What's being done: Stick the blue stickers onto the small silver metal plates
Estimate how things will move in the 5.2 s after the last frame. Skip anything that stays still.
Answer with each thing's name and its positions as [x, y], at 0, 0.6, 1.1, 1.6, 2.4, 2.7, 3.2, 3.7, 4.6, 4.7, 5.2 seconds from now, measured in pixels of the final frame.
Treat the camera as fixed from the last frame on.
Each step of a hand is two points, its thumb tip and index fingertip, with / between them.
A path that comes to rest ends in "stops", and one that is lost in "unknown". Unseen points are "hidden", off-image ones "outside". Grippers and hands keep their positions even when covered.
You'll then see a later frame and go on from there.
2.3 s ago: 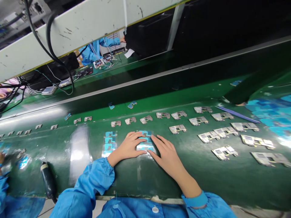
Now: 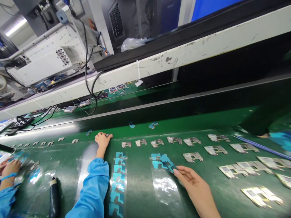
blue sticker film: [168, 163] [170, 167] [163, 171] [163, 175] [163, 174] stops
small silver metal plate: [108, 135] [155, 167] [157, 162] [158, 165] [160, 164] [161, 164] [162, 164] [163, 164] [163, 167] [163, 167] [168, 168]
left hand: [111, 135]/[107, 135] [153, 165]/[152, 160] [161, 179]/[160, 167] [162, 181]/[161, 170] [162, 180]/[162, 169] [162, 180]/[162, 169] [163, 180]/[162, 169] [163, 179]/[161, 167] [155, 168]/[160, 165] [156, 169]/[160, 166] [157, 171]/[160, 167]
right hand: [175, 171]/[177, 169] [179, 171]/[178, 170] [170, 172]/[171, 175] [170, 175]/[171, 177] [170, 174]/[170, 176] [169, 173]/[169, 175] [168, 171]/[170, 175] [170, 169]/[175, 174] [170, 174]/[172, 173] [170, 174]/[171, 173] [170, 172]/[170, 172]

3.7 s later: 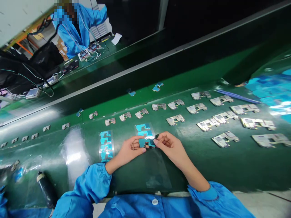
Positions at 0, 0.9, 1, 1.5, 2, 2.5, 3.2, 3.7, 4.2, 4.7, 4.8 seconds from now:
left hand: [147, 150]/[145, 138] [139, 142]/[143, 136] [140, 143]/[144, 137] [141, 144]/[144, 138] [141, 143]/[144, 139] [140, 143]/[144, 138] [141, 141]/[143, 138] [144, 141]/[143, 142] [139, 142]/[145, 138] stops
right hand: [153, 140]/[158, 141] [153, 144]/[155, 141] [153, 144]/[154, 141] [153, 143]/[154, 140] [154, 142]/[154, 142] [153, 141]/[154, 144] stops

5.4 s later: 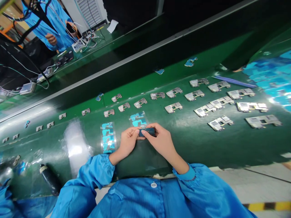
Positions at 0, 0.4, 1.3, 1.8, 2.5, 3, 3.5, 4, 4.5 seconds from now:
blue sticker film: [146, 132] [143, 131] [144, 130] [138, 137] [157, 142] [166, 137] [170, 135] stops
small silver metal plate: [146, 133] [144, 132] [144, 131] [141, 132] [142, 134] [142, 134] [141, 137] [144, 134] [144, 135]
left hand: [141, 130]/[142, 129] [139, 129]/[140, 128] [139, 130]/[141, 127] [140, 131]/[142, 129] [140, 131]/[141, 128] [145, 137]/[144, 131] [142, 135]/[142, 135] [139, 134]/[141, 134] [141, 136]/[143, 134]
right hand: [143, 131]/[146, 130] [147, 127]/[147, 123] [151, 129]/[149, 129] [142, 143]/[136, 142] [165, 148]/[164, 147] [162, 135]/[161, 129] [146, 136]/[146, 132] [151, 135]/[148, 129] [148, 139]/[145, 133]

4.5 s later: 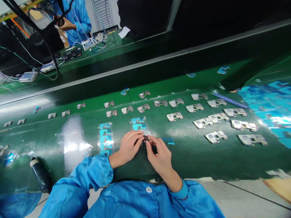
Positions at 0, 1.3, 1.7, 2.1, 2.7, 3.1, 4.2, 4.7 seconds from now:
left hand: [142, 139]/[145, 137] [142, 138]/[142, 140] [140, 137]/[141, 139] [138, 136]/[137, 136] [142, 136]/[143, 137] [138, 136]/[141, 135] [142, 136]/[143, 137] [139, 134]/[141, 138]
right hand: [149, 143]/[147, 137] [147, 145]/[145, 140] [148, 143]/[149, 139] [150, 140]/[153, 137] [148, 143]/[151, 138] [148, 143]/[150, 139] stops

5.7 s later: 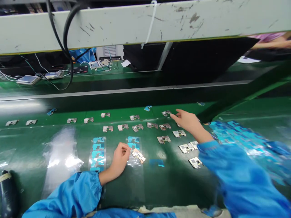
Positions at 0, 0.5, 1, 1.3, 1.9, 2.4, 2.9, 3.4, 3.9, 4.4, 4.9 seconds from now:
small silver metal plate: [167, 113] [172, 136] [175, 155] stops
small silver metal plate: [135, 117] [135, 117] [135, 117] [137, 119] [145, 138] [149, 136] stops
left hand: [131, 148]/[129, 151] [130, 151]/[134, 151] [135, 153]/[133, 156] [136, 154]/[135, 157] [136, 153]/[137, 154] [131, 147]/[132, 150] [136, 155]/[139, 151] [139, 156]/[141, 156] [137, 155]/[139, 156] stops

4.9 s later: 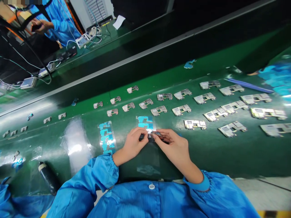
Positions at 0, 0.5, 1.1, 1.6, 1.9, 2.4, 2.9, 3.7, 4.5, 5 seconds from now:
left hand: [147, 136]/[148, 137] [140, 133]/[142, 134] [142, 128]/[140, 127] [140, 126]/[140, 126] [144, 131]/[140, 124] [140, 126]/[141, 125] [150, 134]/[149, 131] [144, 136]/[149, 134] [146, 137]/[146, 140] [146, 136]/[147, 135]
right hand: [155, 136]/[156, 133] [158, 132]/[162, 130] [159, 132]/[163, 129] [160, 131]/[164, 129] [161, 131]/[165, 128] [162, 130]/[165, 128] [160, 131]/[163, 129] [159, 131]/[163, 131] [156, 131]/[160, 131] [156, 131]/[162, 131]

